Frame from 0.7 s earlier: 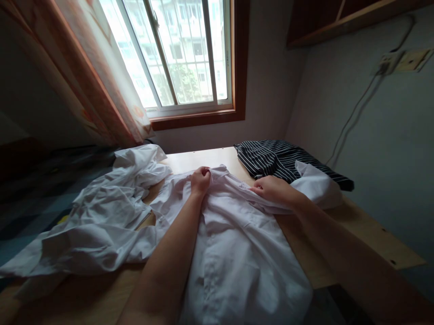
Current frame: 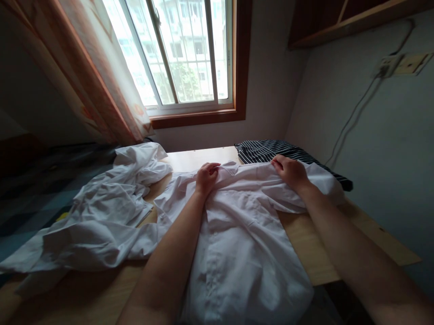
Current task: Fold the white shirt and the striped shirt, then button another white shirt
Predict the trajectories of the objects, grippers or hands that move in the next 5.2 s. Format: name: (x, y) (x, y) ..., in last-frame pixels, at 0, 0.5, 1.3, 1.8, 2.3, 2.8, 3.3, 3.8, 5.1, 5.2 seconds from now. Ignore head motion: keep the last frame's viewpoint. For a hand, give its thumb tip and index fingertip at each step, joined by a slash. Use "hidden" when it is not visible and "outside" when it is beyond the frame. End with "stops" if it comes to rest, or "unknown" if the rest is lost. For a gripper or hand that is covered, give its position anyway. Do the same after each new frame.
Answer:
left hand: (215, 171)/(221, 166) (220, 175)/(226, 180) (232, 177)/(224, 175) (221, 166)/(219, 173) (226, 171)/(222, 174) (218, 172)/(219, 175) (220, 180)/(229, 173) (221, 177)/(223, 170) (221, 177)/(220, 167) (221, 177)/(219, 167)
right hand: (273, 163)/(272, 163) (265, 170)/(269, 173) (264, 170)/(267, 174) (269, 167)/(270, 168) (268, 172)/(270, 174) (268, 169)/(270, 170) (272, 169)/(272, 172) (270, 169)/(273, 170) (239, 202)/(235, 199) (232, 216)/(232, 209)

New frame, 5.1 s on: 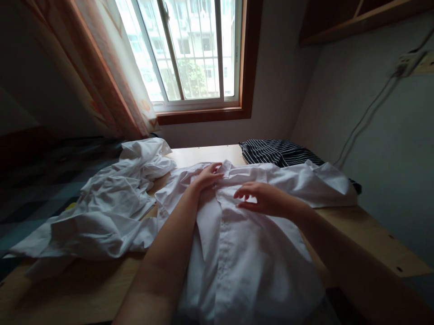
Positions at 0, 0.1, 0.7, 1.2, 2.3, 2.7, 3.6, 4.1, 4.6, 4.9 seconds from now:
left hand: (225, 175)/(224, 164) (224, 175)/(223, 165) (219, 173)/(221, 166) (228, 174)/(220, 180) (215, 167)/(217, 167) (221, 171)/(220, 161) (233, 192)/(234, 176) (230, 183)/(231, 177) stops
right hand: (242, 201)/(238, 197) (234, 215)/(234, 207) (218, 244)/(224, 244) (231, 197)/(231, 200) (289, 153)/(294, 159) (283, 171)/(288, 174) (274, 167)/(270, 162) (250, 207)/(238, 203) (233, 206)/(236, 207) (235, 209)/(236, 210)

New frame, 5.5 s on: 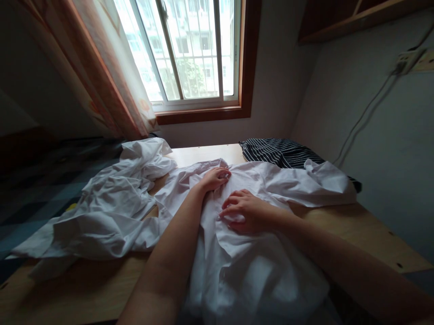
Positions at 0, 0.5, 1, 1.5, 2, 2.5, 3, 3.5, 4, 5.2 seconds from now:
white button-up shirt: (242, 229) (241, 227) (239, 227) (240, 228) (239, 227) (240, 229) (235, 232) stops
left hand: (229, 179)/(231, 175) (229, 177)/(231, 175) (235, 181)/(231, 169) (235, 180)/(228, 169) (240, 183)/(240, 173) (222, 163)/(220, 156) (172, 187)/(161, 192) (173, 195)/(158, 199) (167, 207)/(159, 211) (228, 218)/(228, 218)
right hand: (229, 225)/(220, 221) (235, 250)/(231, 247) (252, 183)/(250, 174) (253, 184)/(255, 171) (253, 183)/(253, 174) (239, 194)/(235, 185) (237, 195)/(233, 185) (236, 194)/(232, 186) (217, 205)/(212, 196) (228, 180)/(225, 191)

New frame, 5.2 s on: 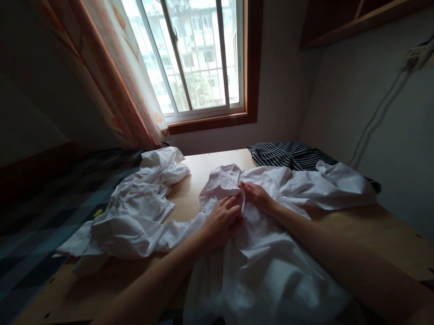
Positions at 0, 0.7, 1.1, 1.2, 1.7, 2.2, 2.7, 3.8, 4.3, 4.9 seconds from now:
left hand: (243, 219)/(242, 219) (213, 194)/(212, 192) (209, 203)/(202, 210) (209, 204)/(202, 209) (184, 183)/(181, 186) (166, 178)/(165, 178) (164, 186)/(160, 184) (181, 181)/(180, 181) (198, 185)/(199, 182) (212, 186)/(214, 184)
right hand: (240, 183)/(238, 194) (242, 192)/(238, 184) (240, 193)/(240, 188) (239, 194)/(243, 191) (243, 192)/(247, 191) (242, 190)/(244, 189) (239, 191)/(242, 187) (233, 203)/(228, 194) (234, 209)/(227, 197) (234, 211)/(228, 198)

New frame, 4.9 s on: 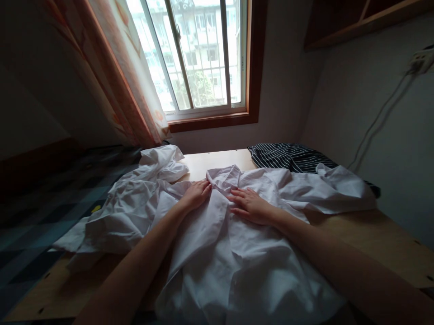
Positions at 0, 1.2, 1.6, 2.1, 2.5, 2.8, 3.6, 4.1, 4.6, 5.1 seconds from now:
left hand: (211, 186)/(212, 184) (200, 197)/(201, 186) (209, 219)/(212, 210) (195, 208)/(199, 204) (185, 207)/(183, 206) (189, 211)/(182, 214) (187, 197)/(191, 191) (214, 193)/(210, 184) (214, 193)/(207, 181) (208, 191)/(204, 183)
right hand: (231, 212)/(226, 199) (238, 199)/(237, 187) (246, 203)/(243, 193) (233, 184)/(231, 178) (227, 190)/(226, 184) (228, 188)/(230, 190) (233, 183)/(233, 182) (234, 184)/(231, 184) (235, 184)/(231, 182) (248, 175)/(241, 171)

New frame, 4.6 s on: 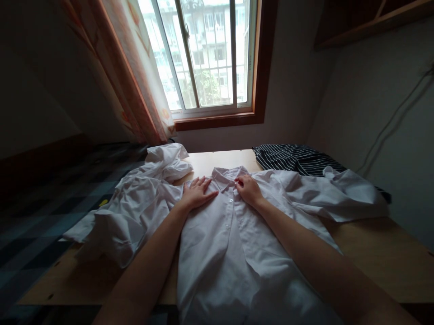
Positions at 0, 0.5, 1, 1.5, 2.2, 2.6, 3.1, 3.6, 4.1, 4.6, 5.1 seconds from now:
left hand: (217, 192)/(210, 180) (211, 189)/(207, 181) (209, 190)/(204, 182) (210, 197)/(203, 189) (223, 184)/(221, 178) (227, 184)/(223, 177) (229, 187)/(233, 183) (230, 190)/(234, 186) (231, 186)/(232, 186) (229, 183)/(229, 183) (235, 184)/(234, 185)
right hand: (238, 183)/(234, 181) (251, 175)/(245, 171) (247, 182)/(248, 175) (246, 188)/(250, 178) (238, 185)/(241, 175) (239, 182)/(241, 173) (240, 185)/(234, 181) (240, 186)/(235, 184) (244, 183)/(239, 183) (246, 177)/(247, 176) (242, 180)/(242, 178)

